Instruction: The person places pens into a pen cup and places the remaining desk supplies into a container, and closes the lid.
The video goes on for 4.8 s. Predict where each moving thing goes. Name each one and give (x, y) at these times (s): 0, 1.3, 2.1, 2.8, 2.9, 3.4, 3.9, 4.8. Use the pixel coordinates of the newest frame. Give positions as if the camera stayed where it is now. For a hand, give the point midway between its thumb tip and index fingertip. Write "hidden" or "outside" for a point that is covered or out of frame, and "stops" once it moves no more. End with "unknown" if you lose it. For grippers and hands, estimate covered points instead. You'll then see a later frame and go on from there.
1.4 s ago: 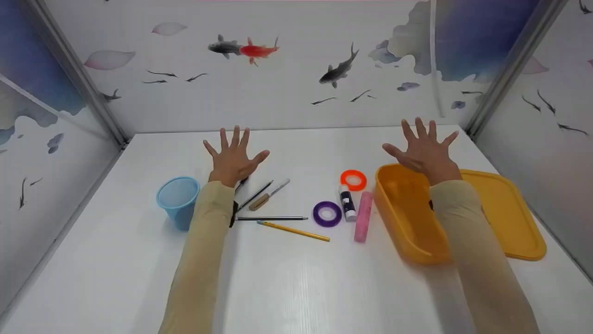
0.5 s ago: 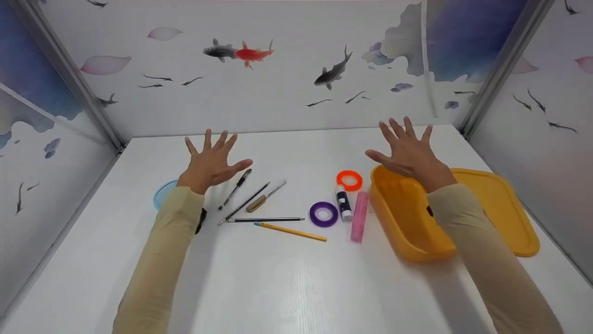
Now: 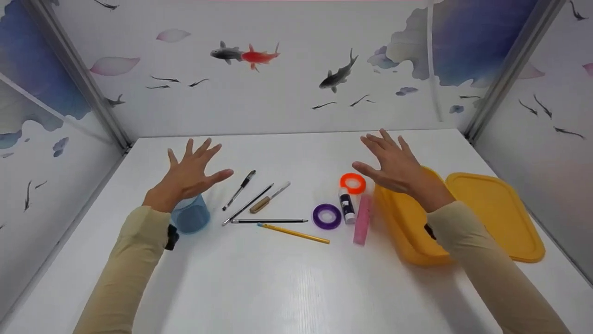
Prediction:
yellow pencil: (294, 233) (294, 233) (294, 233) (294, 233) (294, 234) (291, 234) (287, 221) (260, 197)
left hand: (230, 161) (179, 192) (183, 200) (188, 206) (187, 206) unknown
right hand: (361, 154) (318, 212) (319, 233) (323, 243) (324, 243) (323, 235) (316, 211) (283, 171)

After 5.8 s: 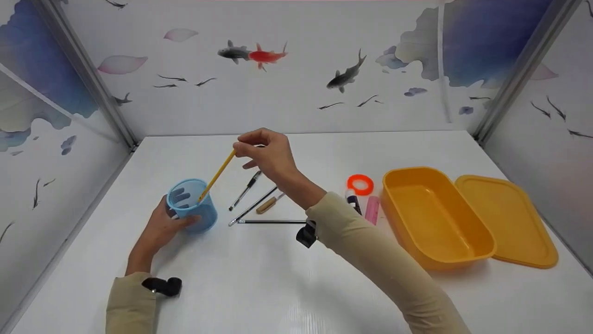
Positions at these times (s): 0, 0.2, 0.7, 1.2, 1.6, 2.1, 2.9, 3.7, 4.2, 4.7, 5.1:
yellow pencil: (218, 174) (210, 172) (201, 182) (202, 193) stops
right hand: (242, 146) (233, 144) (219, 155) (215, 174) (216, 180) (231, 180) (277, 190) (302, 214) (303, 221) stops

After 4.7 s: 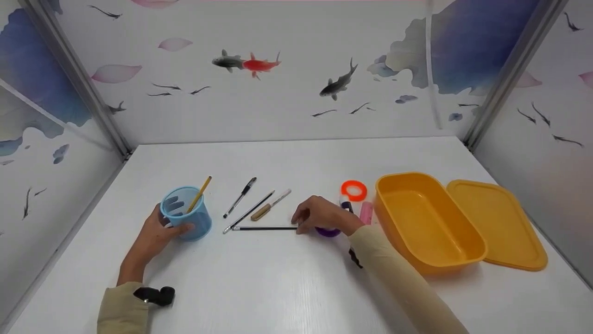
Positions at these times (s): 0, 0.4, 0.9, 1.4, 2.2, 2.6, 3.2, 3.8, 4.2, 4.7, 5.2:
black pencil: (271, 228) (270, 228) (272, 216) (271, 209) (247, 192) (225, 179) (207, 186) (200, 198) stops
right hand: (299, 228) (299, 228) (300, 206) (296, 188) (274, 163) (255, 153) (231, 162) (220, 180) (220, 183) (253, 172) (281, 168)

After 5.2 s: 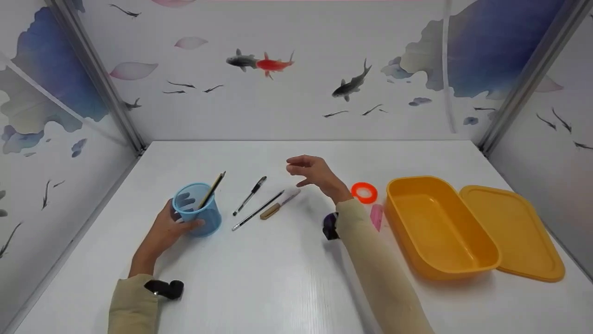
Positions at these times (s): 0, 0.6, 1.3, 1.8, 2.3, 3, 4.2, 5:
white pen with gold cap: (281, 204) (281, 204) (281, 204) (280, 204) (278, 203) (279, 189) (248, 170) (211, 190)
right hand: (291, 168) (299, 179) (299, 188) (300, 192) (300, 192) (297, 171) (270, 146) (228, 171)

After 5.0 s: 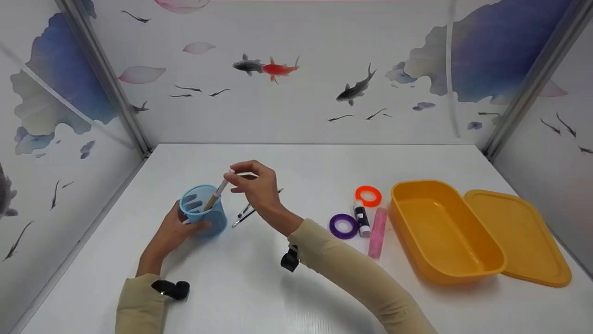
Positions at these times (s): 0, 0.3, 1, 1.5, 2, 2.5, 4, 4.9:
white pen with gold cap: (218, 192) (217, 195) (211, 203) stops
right hand: (234, 173) (232, 178) (224, 193) (231, 190) (253, 176) (273, 173) (282, 195) (284, 196)

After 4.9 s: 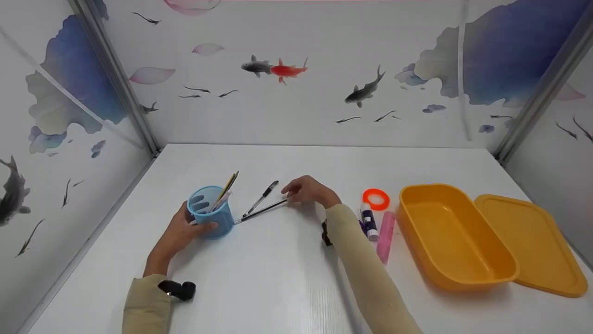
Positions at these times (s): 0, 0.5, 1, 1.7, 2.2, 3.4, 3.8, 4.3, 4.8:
black pencil: (263, 210) (260, 203) (257, 201) (239, 196) (230, 187) (221, 198) stops
right hand: (291, 198) (285, 183) (274, 174) (266, 166) (259, 161) (239, 184) (239, 185) (261, 184) (276, 179)

